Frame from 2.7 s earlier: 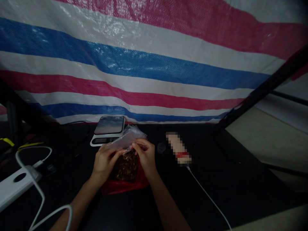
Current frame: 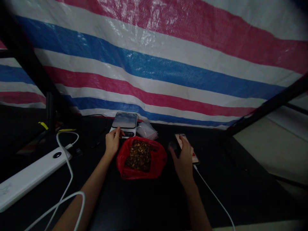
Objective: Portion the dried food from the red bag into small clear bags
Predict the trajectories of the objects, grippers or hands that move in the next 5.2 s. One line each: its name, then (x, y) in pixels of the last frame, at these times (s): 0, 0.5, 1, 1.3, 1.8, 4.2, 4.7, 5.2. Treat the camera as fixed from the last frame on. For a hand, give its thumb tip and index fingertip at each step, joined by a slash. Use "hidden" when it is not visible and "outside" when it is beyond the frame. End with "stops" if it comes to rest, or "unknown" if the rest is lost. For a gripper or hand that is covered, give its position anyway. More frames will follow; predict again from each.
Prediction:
small clear plastic cup: (172, 146) (169, 146) hidden hidden hidden (170, 138) (179, 141) (179, 141)
red plastic bag of dried food: (141, 158) (141, 158) (141, 160) (141, 161) (136, 165) (130, 161) stops
left hand: (120, 129)/(124, 135) (123, 133)/(127, 135) (124, 154)/(119, 144) (124, 152)/(127, 146) (123, 153)/(127, 146) (149, 129)/(150, 131) (160, 138)/(159, 137) (160, 144)/(160, 146)
right hand: (172, 148)/(179, 138) (169, 149)/(170, 139) (156, 147)/(151, 145) (151, 149)/(147, 147) (137, 157)/(133, 151) (166, 141)/(167, 129) (167, 142)/(164, 136) (160, 142)/(158, 140)

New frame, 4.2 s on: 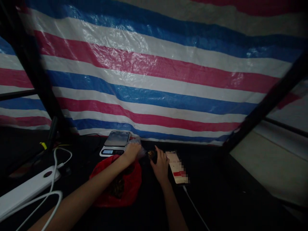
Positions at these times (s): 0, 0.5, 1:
left hand: (138, 147)/(139, 149) (146, 155)/(146, 154) (145, 162)/(146, 164)
right hand: (155, 159)/(156, 147) (151, 159)/(149, 153) (146, 160)/(145, 157)

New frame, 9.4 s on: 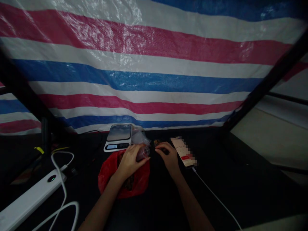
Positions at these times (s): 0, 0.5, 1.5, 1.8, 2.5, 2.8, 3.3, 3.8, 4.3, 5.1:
small clear zip bag: (143, 153) (148, 157) (144, 154) (147, 156) (147, 151) (146, 152) (133, 137) (130, 132) (127, 129) (126, 126)
small clear plastic cup: (157, 143) (157, 143) (157, 143) (157, 144) (154, 144) (153, 147) (139, 136) (133, 131) (127, 124) (124, 122)
left hand: (148, 157)/(146, 147) (153, 160)/(150, 149) (150, 156)/(147, 146) (152, 159)/(149, 148) (152, 154)/(148, 144) (152, 158)/(147, 146) (133, 143)/(131, 133) (129, 136)/(127, 129) (127, 130)/(125, 124) (125, 127)/(124, 122)
right hand: (156, 149)/(156, 149) (154, 152)/(154, 152) (155, 147)/(164, 136) (154, 147)/(157, 141) (152, 148)/(154, 140) (151, 151)/(154, 143) (138, 139)/(137, 132) (133, 134)/(132, 128) (127, 126)/(125, 123) (127, 122)/(123, 117)

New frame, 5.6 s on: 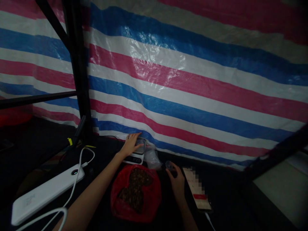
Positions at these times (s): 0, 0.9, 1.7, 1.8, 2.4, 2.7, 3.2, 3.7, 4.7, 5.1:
small clear plastic cup: (170, 166) (167, 167) (141, 179) (144, 179) (147, 178) (145, 180) (143, 181) (145, 179) (147, 175) (151, 174)
left hand: (143, 144)/(142, 133) (124, 148)/(127, 147) (139, 163)/(142, 161) (141, 165)/(143, 158) (140, 165)/(143, 164) (139, 162)/(141, 161) (139, 160)/(141, 159) (140, 160)/(142, 159) (142, 152)/(143, 144) (143, 148)/(144, 140)
right hand: (168, 167)/(171, 161) (166, 170)/(168, 164) (141, 185)/(138, 174) (147, 182)/(145, 173) (149, 177)/(146, 177) (147, 181)/(145, 178) (142, 185)/(140, 177) (143, 184)/(143, 174) (147, 182)/(149, 171) (150, 179)/(152, 169)

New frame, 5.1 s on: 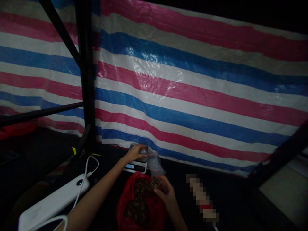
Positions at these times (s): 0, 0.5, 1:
small clear zip bag: (143, 151) (141, 162) (141, 170)
small clear plastic cup: (156, 183) (152, 182) (150, 170)
left hand: (147, 156)/(148, 148) (146, 169)/(146, 159) (144, 180)/(145, 170)
right hand: (155, 188)/(156, 178) (152, 188)/(153, 177) (147, 174)/(146, 165)

